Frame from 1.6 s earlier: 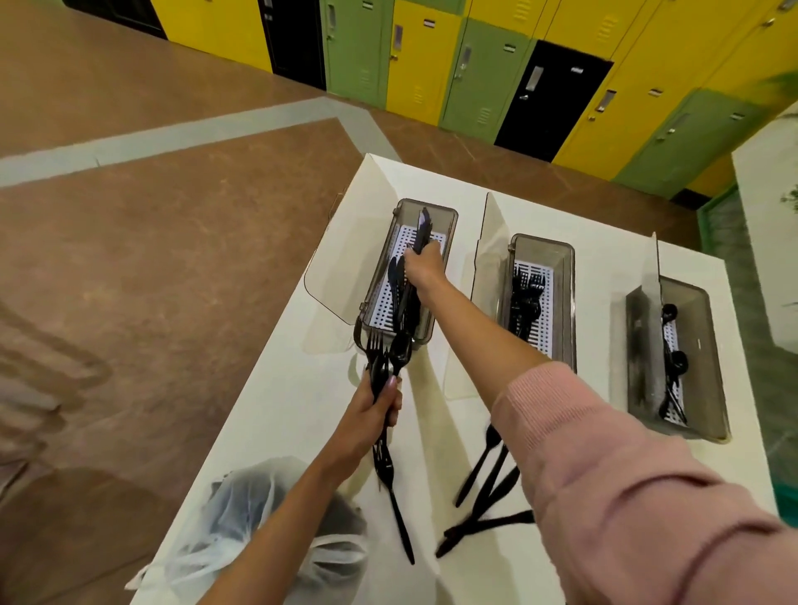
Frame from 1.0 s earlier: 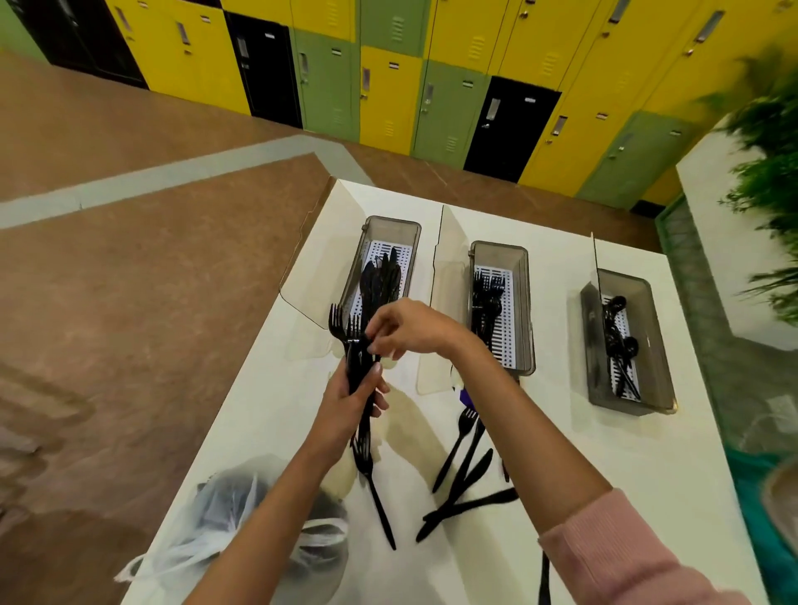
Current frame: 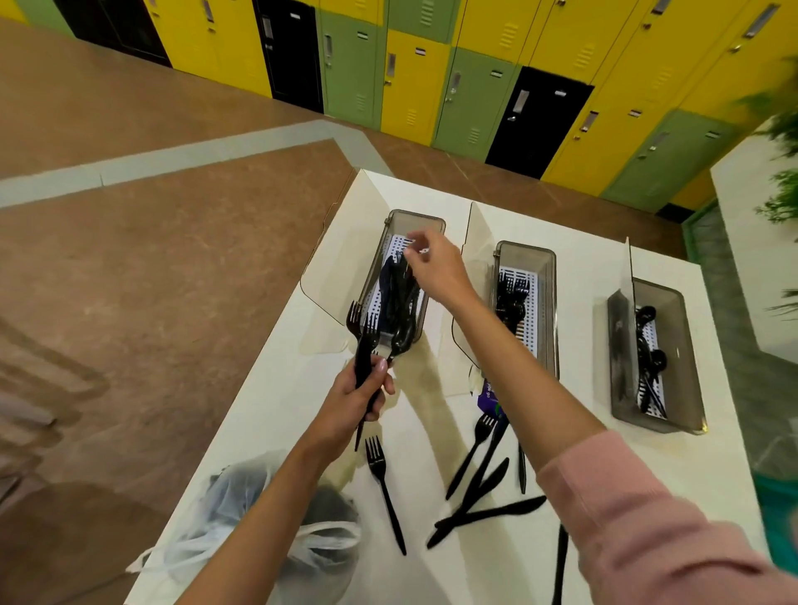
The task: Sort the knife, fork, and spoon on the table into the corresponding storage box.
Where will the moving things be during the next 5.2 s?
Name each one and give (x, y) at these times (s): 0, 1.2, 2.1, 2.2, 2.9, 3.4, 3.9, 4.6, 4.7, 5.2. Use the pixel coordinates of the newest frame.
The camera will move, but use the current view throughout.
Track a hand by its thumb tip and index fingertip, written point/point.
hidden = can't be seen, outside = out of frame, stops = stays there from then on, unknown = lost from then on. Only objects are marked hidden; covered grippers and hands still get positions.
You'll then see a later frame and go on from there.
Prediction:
bunch of black cutlery, mostly forks: (368, 355) (550, 436) (587, 411) (581, 412) (577, 411) (564, 398) (551, 382) (535, 374) (538, 351) (519, 333)
pair of black spoons: hidden (603, 405) (655, 422) (652, 419) (666, 379) (705, 351) (653, 365) stops
left hand: (385, 363)/(390, 368) (571, 442)/(570, 458) (608, 441)/(595, 436) (604, 438)/(589, 436) (593, 432)/(584, 430) (557, 395)/(568, 409) (553, 391)/(559, 399) (534, 382)/(547, 407) (517, 375)/(522, 394) (474, 341)/(473, 337)
right hand: (408, 250)/(408, 239) (553, 399)/(554, 399) (615, 413)/(617, 404) (614, 412)/(609, 398) (651, 342)/(637, 336) (711, 319)/(699, 317) (688, 334)/(696, 328) (533, 332)/(519, 344) (549, 307)/(535, 310) (528, 318)/(534, 309)

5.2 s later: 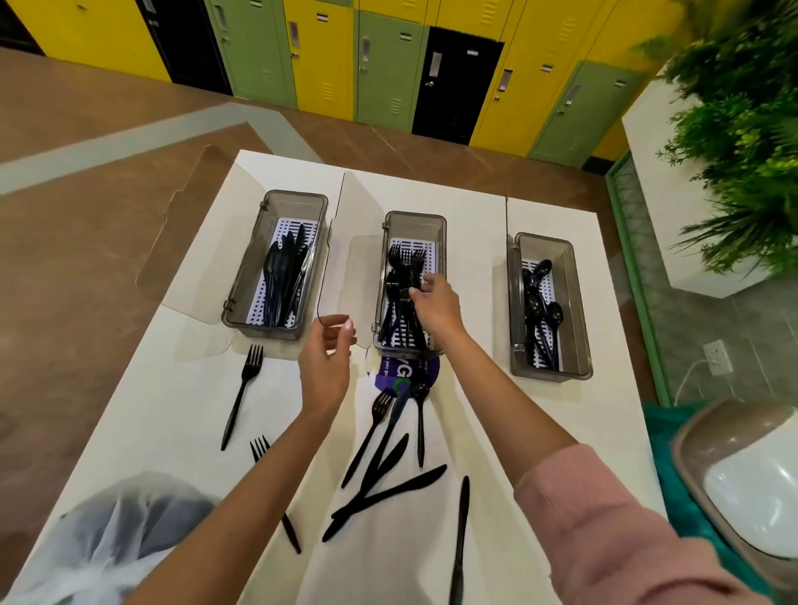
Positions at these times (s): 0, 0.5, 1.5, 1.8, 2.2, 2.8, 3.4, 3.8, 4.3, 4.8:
black plastic fork: (267, 464) (291, 526) (252, 394) (255, 398) (295, 399) hidden hidden hidden hidden hidden
black plastic fork: (242, 393) (242, 393) (242, 393) (245, 381) (290, 381) hidden hidden hidden hidden hidden
black plastic knife: (461, 541) (461, 541) (445, 516) (426, 446) hidden hidden hidden hidden hidden hidden
black plastic knife: (391, 492) (391, 492) (391, 492) (362, 515) hidden hidden hidden hidden hidden hidden
black plastic knife: (369, 484) (369, 484) (369, 484) (381, 470) hidden hidden hidden hidden hidden hidden
black plastic spoon: (420, 418) (420, 418) (420, 418) (420, 418) (420, 418) (420, 418) (394, 395) (366, 418) (375, 424) (386, 432)
bunch of black knives: hidden hidden hidden hidden (389, 473) (430, 470) (439, 487) (435, 492) (426, 465) (411, 458)
bunch of black forks: hidden hidden hidden hidden hidden (372, 380) (382, 386) (352, 412) (349, 445) (370, 435)
left hand: (346, 321)/(347, 318) (304, 427)/(289, 408) (240, 435)/(232, 407) (262, 414)/(228, 409) (292, 408)/(270, 399) (375, 396)/(363, 408) (392, 414)/(379, 420) (363, 442)/(346, 448) (356, 465)/(352, 476) (390, 455)/(411, 444)
right hand: (415, 289)/(424, 278) (445, 451)/(421, 458) (432, 520)/(458, 522) (350, 451)/(437, 451) (375, 437)/(419, 412) (411, 471)/(420, 443) (421, 491)/(440, 459) (428, 495)/(439, 465) (445, 496)/(442, 468) (398, 442)/(390, 434)

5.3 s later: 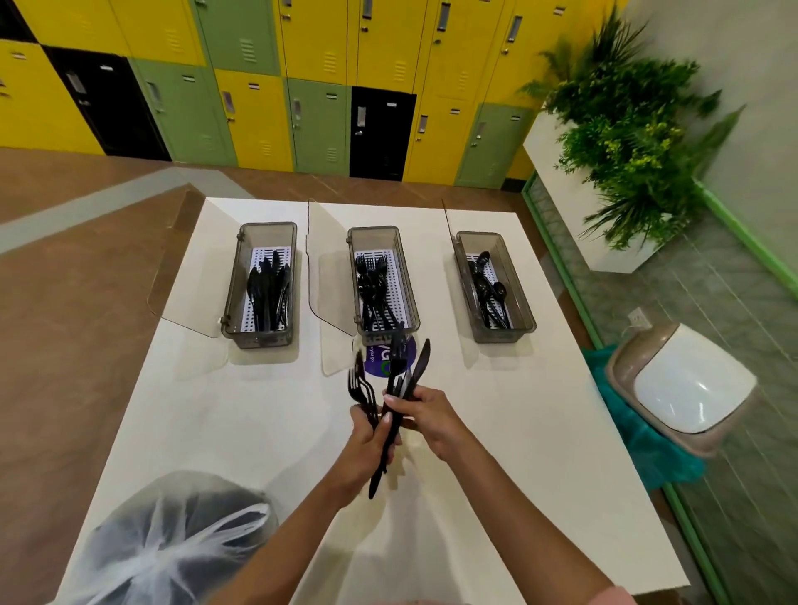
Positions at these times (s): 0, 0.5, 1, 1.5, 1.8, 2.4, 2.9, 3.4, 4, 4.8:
black plastic spoon: hidden hidden hidden hidden hidden (384, 359) (378, 335) (353, 315) (359, 314) (366, 331)
bunch of black knives: (399, 405) (384, 402) (390, 397) (394, 393) (404, 394) (397, 396) (387, 383) (370, 372) (376, 352) (387, 366)
bunch of black forks: (363, 393) (362, 381) (367, 372) (388, 362) (399, 358) (398, 351) (407, 279) (384, 280) (385, 276) hidden
left hand: (391, 413)/(382, 421) (379, 403)/(384, 413) (385, 394)/(393, 406) (392, 385)/(395, 411) (404, 388)/(410, 416) (396, 390)/(400, 418) (379, 377)/(385, 401) (362, 363)/(374, 384) (370, 358)/(382, 371) (379, 370)/(387, 366)
right hand: (384, 400)/(381, 394) (385, 350)/(413, 340) (425, 280)/(429, 283) (414, 360)/(414, 356) (401, 380)/(392, 375) (374, 352)/(366, 354) (401, 266)/(399, 268) (385, 269)/(393, 261) (383, 327)/(377, 341) (383, 352)/(379, 352)

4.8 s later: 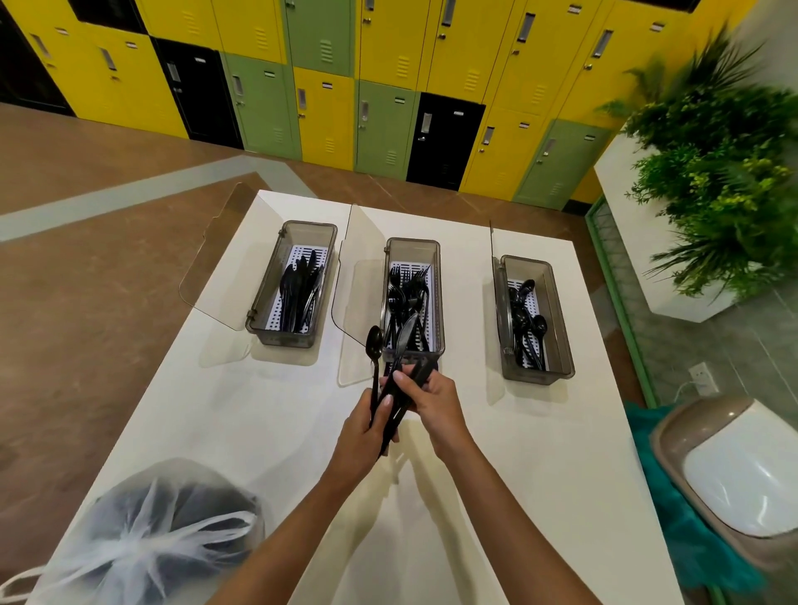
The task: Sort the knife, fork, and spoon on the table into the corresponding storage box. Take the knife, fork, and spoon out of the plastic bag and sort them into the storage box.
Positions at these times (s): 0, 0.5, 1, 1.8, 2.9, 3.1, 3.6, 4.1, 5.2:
translucent plastic bag: (152, 536) (152, 536) (152, 536) (152, 536) (152, 536) (152, 536) (152, 536) (152, 536) (219, 527)
black plastic spoon: (375, 358) (379, 363) (365, 353) (257, 341) (485, 266) (566, 275) (543, 332) (541, 339) (541, 339)
bunch of black knives: (401, 389) (417, 393) (399, 379) (291, 248) (293, 295) stops
left hand: (390, 395)/(400, 391) (388, 398)/(394, 415) (375, 392)/(384, 410) (271, 375)/(294, 398) (457, 356)/(464, 380) (497, 350)/(486, 349) (500, 337)/(494, 335) (373, 379)/(371, 378) (216, 499)/(228, 492)
right hand: (397, 375)/(394, 374) (420, 360)/(418, 368) (395, 360)/(384, 363) (288, 240)/(286, 239) (491, 245)/(486, 242) (571, 262)/(568, 261) (542, 334)/(550, 324) (465, 381)/(480, 355) (281, 502)/(285, 496)

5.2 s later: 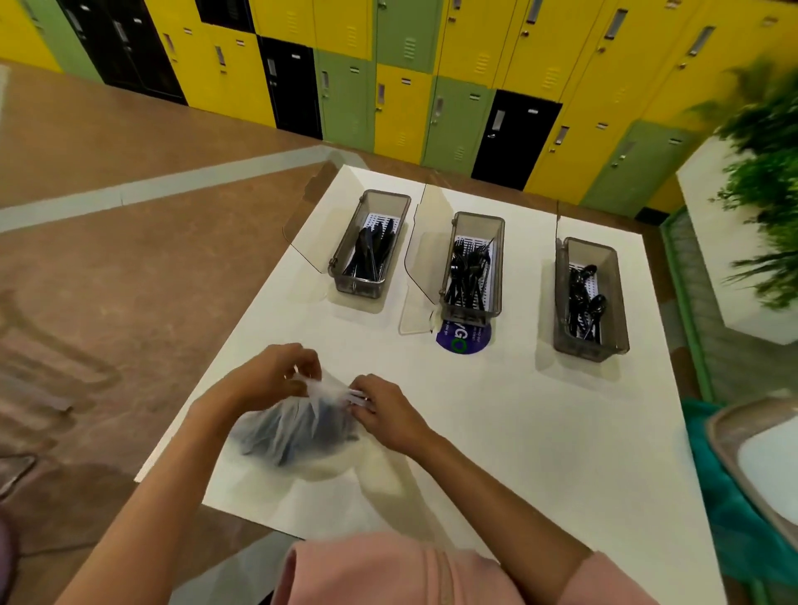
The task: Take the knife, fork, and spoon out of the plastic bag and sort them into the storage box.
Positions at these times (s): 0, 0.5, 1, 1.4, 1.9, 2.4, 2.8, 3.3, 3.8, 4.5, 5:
translucent plastic bag: (297, 422) (443, 406) (450, 419) (440, 421) (450, 411) (454, 412) (453, 410) (452, 409) (446, 412) (456, 405) (454, 403)
left hand: (303, 389)/(315, 382) (457, 382)/(467, 372) (454, 392)/(458, 382) (443, 394)/(449, 392) (428, 369)/(429, 359) (443, 365)/(437, 363) (468, 378)/(456, 346) (458, 377)/(435, 372) (440, 354)/(420, 357) (406, 382)/(430, 330) (404, 372)/(434, 346)
right hand: (351, 405)/(354, 403) (493, 407)/(497, 409) (466, 390)/(471, 393) (456, 412)/(464, 405) (489, 406)/(503, 398) (501, 391)/(506, 398) (504, 372)/(522, 367) (492, 390)/(493, 393) (487, 382)/(473, 383) (491, 364)/(503, 339) (452, 406)/(457, 376)

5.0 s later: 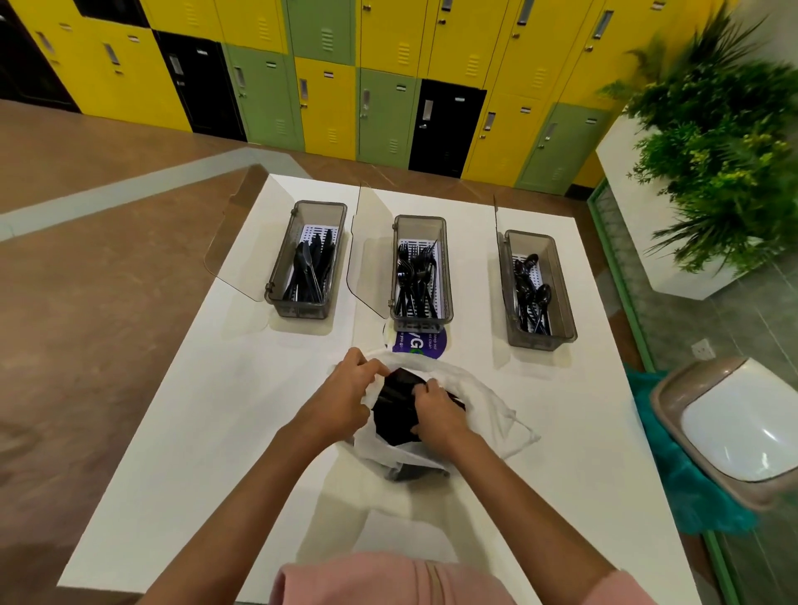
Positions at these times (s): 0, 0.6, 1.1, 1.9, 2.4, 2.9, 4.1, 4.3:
translucent plastic bag: (418, 424) (418, 435) (426, 436) (437, 441) (437, 436) (446, 438) (450, 453) (450, 453)
handful of mixed black cutlery: (399, 405) (407, 410) (411, 420) (424, 415) (432, 412) (447, 402) (478, 337) (442, 349)
left hand: (361, 404)/(389, 369) (361, 400)/(387, 375) (364, 394)/(390, 370) (353, 378)/(392, 348) (359, 390)/(392, 347) (351, 381)/(397, 339) (430, 325)/(440, 337) (432, 320)/(473, 349)
right hand: (416, 424)/(418, 390) (405, 446)/(420, 412) (410, 439)/(422, 418) (432, 439)/(430, 423) (446, 426)/(448, 427) (455, 418)/(450, 413) (459, 352)/(444, 363) (424, 368)/(423, 384)

